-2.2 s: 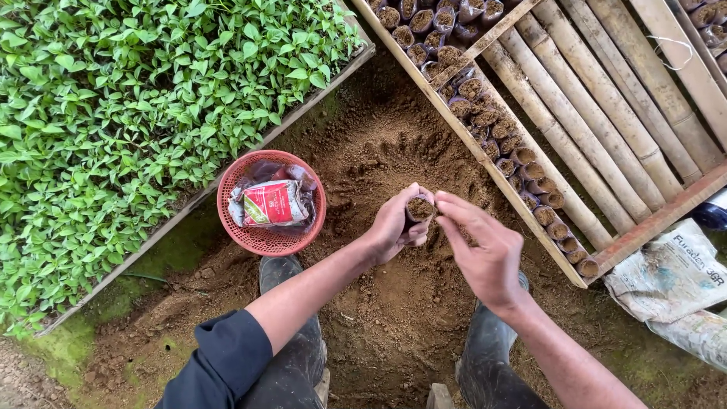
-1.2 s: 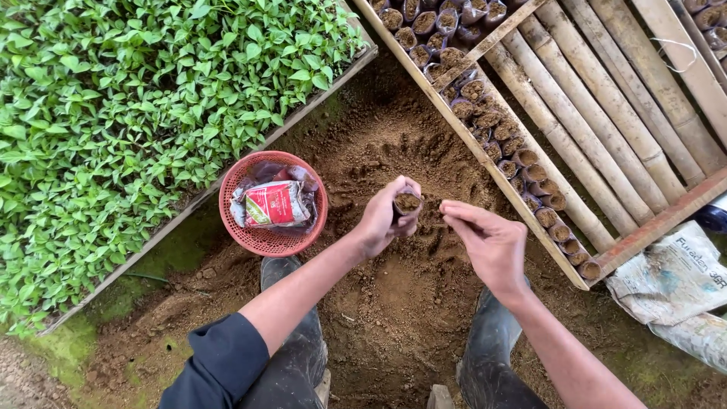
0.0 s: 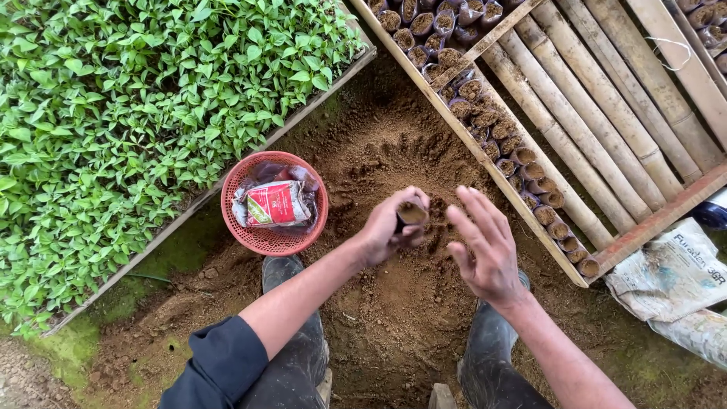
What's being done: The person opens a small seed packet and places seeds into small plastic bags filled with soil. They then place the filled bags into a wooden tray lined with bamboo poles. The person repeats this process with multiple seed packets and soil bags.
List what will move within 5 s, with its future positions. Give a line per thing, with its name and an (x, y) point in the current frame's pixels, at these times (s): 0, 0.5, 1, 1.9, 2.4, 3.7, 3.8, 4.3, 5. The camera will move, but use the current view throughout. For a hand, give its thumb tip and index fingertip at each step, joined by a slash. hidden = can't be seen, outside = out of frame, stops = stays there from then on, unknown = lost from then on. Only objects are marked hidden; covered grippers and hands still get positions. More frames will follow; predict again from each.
small soil-filled plastic bag: (411, 212) (389, 196) (422, 224) (415, 227) (393, 203) (414, 225) (417, 223) (421, 225) (476, 208)
left hand: (414, 187)/(430, 202) (387, 170)/(405, 185) (420, 201)/(437, 218) (419, 207)/(432, 219) (391, 181)/(408, 192) (418, 203)/(432, 214) (420, 202)/(434, 215) (428, 199)/(442, 214) (469, 172)/(497, 199)
right hand: (453, 248)/(445, 208) (445, 246)/(433, 242) (442, 233)/(440, 215) (417, 262)/(408, 221) (426, 252)/(430, 217) (418, 261)/(409, 221) (422, 263)/(413, 221) (439, 269)/(426, 219) (501, 276)/(486, 188)

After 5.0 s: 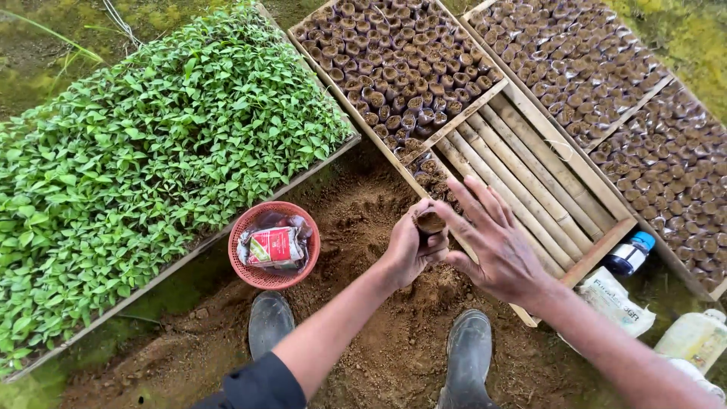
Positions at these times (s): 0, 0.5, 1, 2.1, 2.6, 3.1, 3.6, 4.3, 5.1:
small soil-filled plastic bag: (429, 223) (351, 249) (385, 255) (391, 252) (382, 259) (387, 268) (390, 258) (387, 254) (395, 254)
left hand: (424, 200)/(442, 216) (345, 235)/(357, 241) (380, 239)/(393, 249) (382, 238)/(396, 245) (379, 250)/(385, 251) (381, 254)/(392, 259) (381, 243)/(397, 248) (381, 240)/(398, 245) (383, 239)/(401, 241)
right hand: (444, 255)/(432, 202) (400, 297)/(391, 287) (399, 268)/(397, 260) (414, 267)/(408, 240) (387, 298)/(384, 286) (413, 258)/(406, 252) (407, 253)/(397, 245) (394, 278)/(393, 244) (393, 279)/(391, 244)

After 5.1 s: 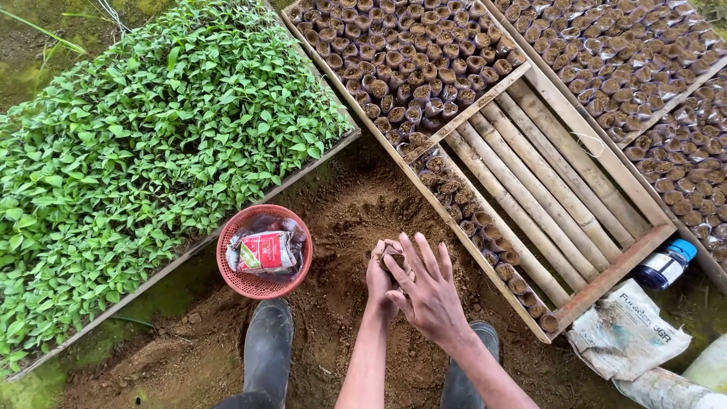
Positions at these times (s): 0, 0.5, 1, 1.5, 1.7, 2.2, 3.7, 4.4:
small soil-filled plastic bag: (392, 261) (389, 262) (393, 262) (392, 263) (394, 262) (391, 262) (402, 268) (518, 272)
left hand: (380, 244)/(399, 247) (383, 249)/(398, 251) (379, 243)/(402, 250) (379, 247)/(398, 250) (381, 245)/(400, 250) (378, 244)/(400, 252) (376, 255)/(415, 253) (403, 256)/(410, 251)
right hand: (386, 293)/(386, 253) (392, 291)/(393, 253) (389, 292)/(389, 256) (388, 295)/(389, 256) (388, 294)/(389, 255) (415, 273)/(418, 243) (401, 281)/(400, 253) (496, 272)/(498, 263)

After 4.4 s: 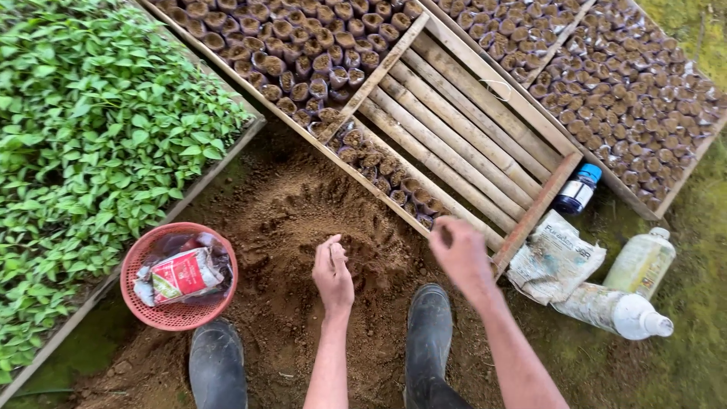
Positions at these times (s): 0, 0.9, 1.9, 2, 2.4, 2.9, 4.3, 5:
small soil-filled plastic bag: (445, 235) (459, 224) stops
left hand: (333, 245)/(341, 238) (366, 270)/(339, 251) (363, 270)/(338, 250) (365, 269)/(339, 250) (360, 216)/(357, 207) (349, 234)/(339, 222) (303, 237)/(301, 221) (181, 238)/(174, 252)
right hand: (427, 239)/(428, 229) (449, 226)/(455, 213) (454, 226)/(456, 214) (456, 224)/(460, 211) (391, 233)/(385, 223) (323, 267)/(313, 235) (322, 253)/(317, 216) (312, 257)/(314, 219)

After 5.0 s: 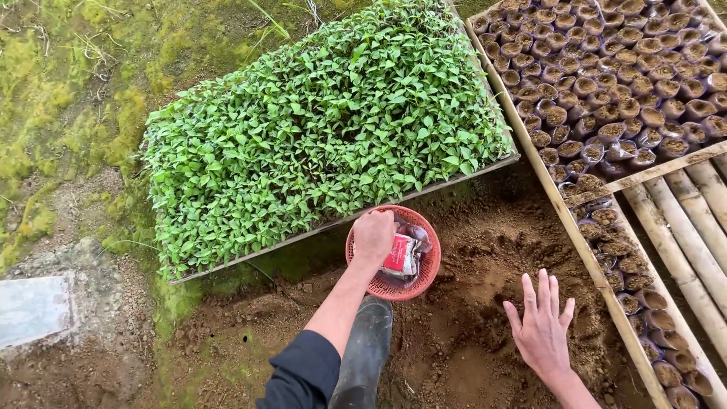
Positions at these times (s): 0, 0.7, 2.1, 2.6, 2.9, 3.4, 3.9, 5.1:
small clear empty plastic bag: hidden (387, 233) (604, 330) (600, 326) (597, 325) (601, 328) (586, 312) (571, 321)
left hand: (398, 223)/(388, 231) (402, 237)/(397, 242) (602, 320)/(585, 293) (587, 308)/(584, 270) (582, 306)/(586, 270) (603, 326)/(603, 319) (576, 305)/(584, 303) (566, 307)/(579, 306)
right hand: (506, 307)/(527, 274) (493, 303)/(510, 269) (622, 335)/(614, 333) (634, 337)/(617, 334) (622, 339)/(609, 329) (603, 320)/(597, 324) (594, 321)/(592, 320) (588, 323)/(576, 306)

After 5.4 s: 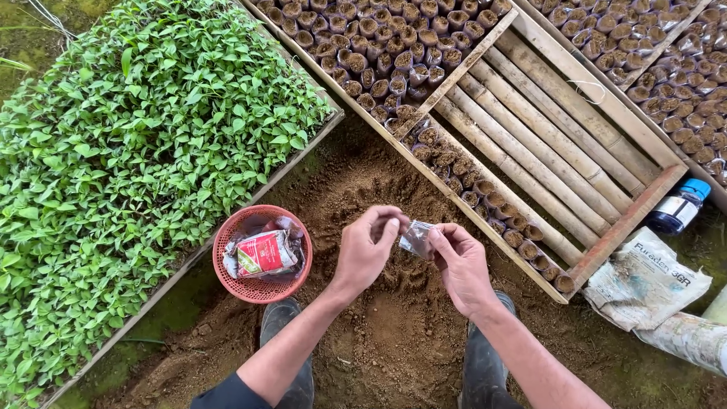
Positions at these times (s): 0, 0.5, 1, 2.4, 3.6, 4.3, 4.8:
small clear empty plastic bag: (416, 237) (416, 237) (409, 234) (360, 258) (343, 258) (355, 255) (382, 253)
left hand: (390, 223)/(403, 216) (414, 237)/(404, 210) (399, 225)/(383, 191) (392, 303)/(360, 292) (372, 304)/(342, 297) (377, 301)/(351, 294) (399, 296)/(373, 293)
right hand: (435, 232)/(431, 232) (425, 236)/(423, 236) (419, 244)/(431, 215) (398, 273)/(386, 242) (401, 257)/(382, 257) (402, 263)/(386, 259) (404, 267)/(394, 247)

